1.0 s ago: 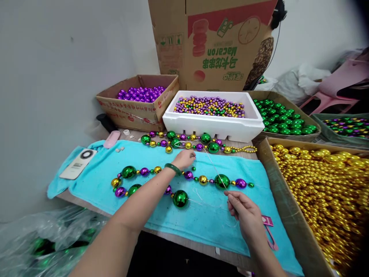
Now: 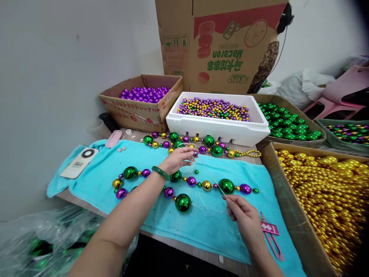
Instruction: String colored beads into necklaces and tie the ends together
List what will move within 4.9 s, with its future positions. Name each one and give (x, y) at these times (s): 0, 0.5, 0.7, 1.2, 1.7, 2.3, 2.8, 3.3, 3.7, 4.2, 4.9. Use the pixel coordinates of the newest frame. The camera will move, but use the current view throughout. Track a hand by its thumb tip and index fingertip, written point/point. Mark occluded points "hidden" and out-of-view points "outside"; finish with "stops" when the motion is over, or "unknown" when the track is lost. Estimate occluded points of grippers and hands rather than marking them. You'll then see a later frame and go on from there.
long beading needle: (214, 179) (214, 170) (212, 171) (204, 173) (206, 175) (207, 180) (213, 183) (218, 177) (216, 179) (214, 178) (215, 183)
small purple bead: (195, 154) (212, 168) (222, 191) (217, 191) (219, 193) (221, 195) (224, 197) (229, 195) (228, 197) (227, 196) (224, 196)
large gold bead: (171, 151) (175, 150) (177, 150) (183, 149) (188, 155) (190, 162) (200, 169) (224, 187) (222, 188) (221, 188) (220, 190)
small green bead: (197, 172) (197, 172) (197, 172) (197, 172) (197, 172) (197, 172) (197, 170) (198, 169) (199, 157) (197, 157) (212, 176)
left hand: (195, 153)/(198, 152) (190, 147)/(193, 149) (176, 149)/(177, 149) (181, 144)/(185, 149) (191, 164)/(188, 152) (192, 172)/(193, 156) (205, 181)/(201, 164) (199, 175)/(202, 172) (199, 157)/(204, 154) (198, 159)/(203, 152) (218, 174)/(215, 174)

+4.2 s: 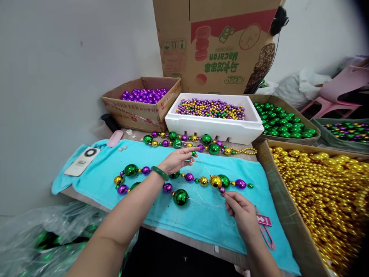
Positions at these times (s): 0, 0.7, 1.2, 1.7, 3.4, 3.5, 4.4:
large green, purple and gold bead necklace: (173, 179) (173, 179) (173, 179) (169, 181) (157, 176) (157, 175) (158, 178)
long beading needle: (210, 173) (210, 176) (220, 158) hidden hidden hidden (267, 168)
small purple bead: (222, 189) (219, 192) (206, 206) (182, 232) stops
large gold bead: (216, 182) (214, 181) (157, 191) stops
small green bead: (194, 154) (208, 171) (162, 183) stops
left hand: (194, 155)/(199, 149) (212, 167)/(210, 168) (229, 150)/(236, 145) (189, 211)/(191, 198) (170, 186)/(172, 186) (185, 189)/(188, 186) (168, 188)/(168, 191)
right hand: (224, 194)/(222, 196) (219, 194)/(218, 190) (227, 192)/(223, 192) (335, 173)/(317, 179) unknown

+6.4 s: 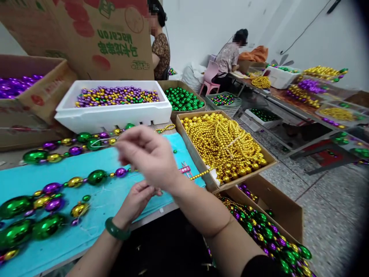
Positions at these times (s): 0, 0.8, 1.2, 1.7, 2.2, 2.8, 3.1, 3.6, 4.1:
strand of small gold beads: (199, 175) (162, 188) (159, 190) (158, 190) (164, 188) (181, 177) (175, 182) (179, 179) (176, 182)
pink thread snips: (190, 173) (190, 173) (190, 172) (190, 173) (189, 156) (171, 179) (181, 179) (164, 188) (175, 163)
small flat pink packet: (184, 169) (184, 169) (184, 169) (177, 170) (167, 172) stops
left hand: (151, 186)/(153, 187) (129, 177)/(131, 180) (126, 175)/(128, 176) (116, 175)/(121, 176) (135, 178)/(138, 179) (159, 189)/(163, 192) (154, 184)/(156, 186) (156, 187)/(158, 191) (153, 189)/(154, 193)
right hand: (115, 142)/(116, 144) (190, 163)/(186, 162) (185, 165)/(185, 164) (189, 169)/(188, 169) (183, 156)/(185, 156) (160, 185)/(165, 182) (173, 177)/(173, 178) (159, 186)/(163, 197) (167, 165)/(170, 158)

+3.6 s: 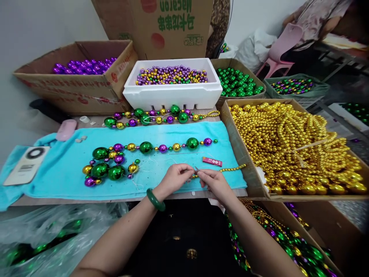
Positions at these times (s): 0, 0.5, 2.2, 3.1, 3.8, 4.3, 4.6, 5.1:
strand of small gold beads: (220, 171) (215, 173) (207, 173) (214, 171) (216, 169) (215, 169) (210, 171) (208, 172)
pink thread snips: (202, 175) (217, 152) (204, 154) stops
left hand: (195, 171)/(195, 176) (190, 172)/(190, 176) (177, 158)/(177, 160) (181, 160)/(182, 161) (185, 156)/(186, 159) (184, 157)/(184, 159) (184, 162)/(185, 165) (186, 163)/(188, 166)
right hand: (199, 171)/(199, 182) (208, 153)/(212, 147) (268, 218)/(270, 223) (196, 163)/(197, 165) (184, 163)/(187, 169) (184, 162)/(185, 162) (184, 163)/(181, 157) (189, 157)/(191, 158)

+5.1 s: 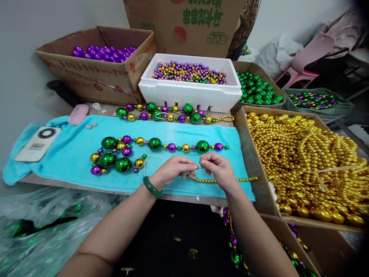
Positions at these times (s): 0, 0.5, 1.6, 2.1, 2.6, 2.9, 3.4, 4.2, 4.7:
left hand: (198, 167)/(198, 170) (192, 159)/(192, 162) (196, 162)/(195, 165) (193, 159)/(197, 153) (178, 149)/(180, 149) (200, 158)/(203, 159) (194, 159)/(194, 162) (199, 165)/(197, 168) (194, 161)/(195, 164)
right hand: (201, 161)/(203, 163) (203, 160)/(203, 163) (194, 164)/(194, 167) (200, 159)/(201, 162) (205, 157)/(206, 160) (202, 157)/(201, 161) (205, 156)/(205, 159) (198, 160)/(197, 163) (196, 158)/(196, 162)

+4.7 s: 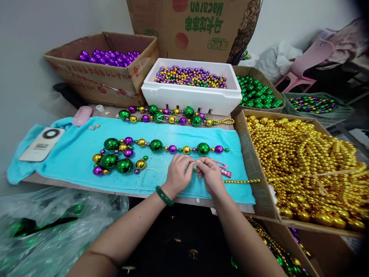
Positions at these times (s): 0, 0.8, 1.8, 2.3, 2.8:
strand of small gold beads: (226, 182) (226, 181) (226, 181) (227, 181) (219, 179)
left hand: (194, 163)/(196, 166) (193, 160)/(193, 163) (195, 162)/(194, 164) (195, 164)/(194, 167) (188, 163)/(187, 166)
right hand: (196, 160)/(197, 164) (196, 162)/(196, 166) (198, 164)/(198, 163) (203, 160)/(202, 163) (216, 162)/(214, 163)

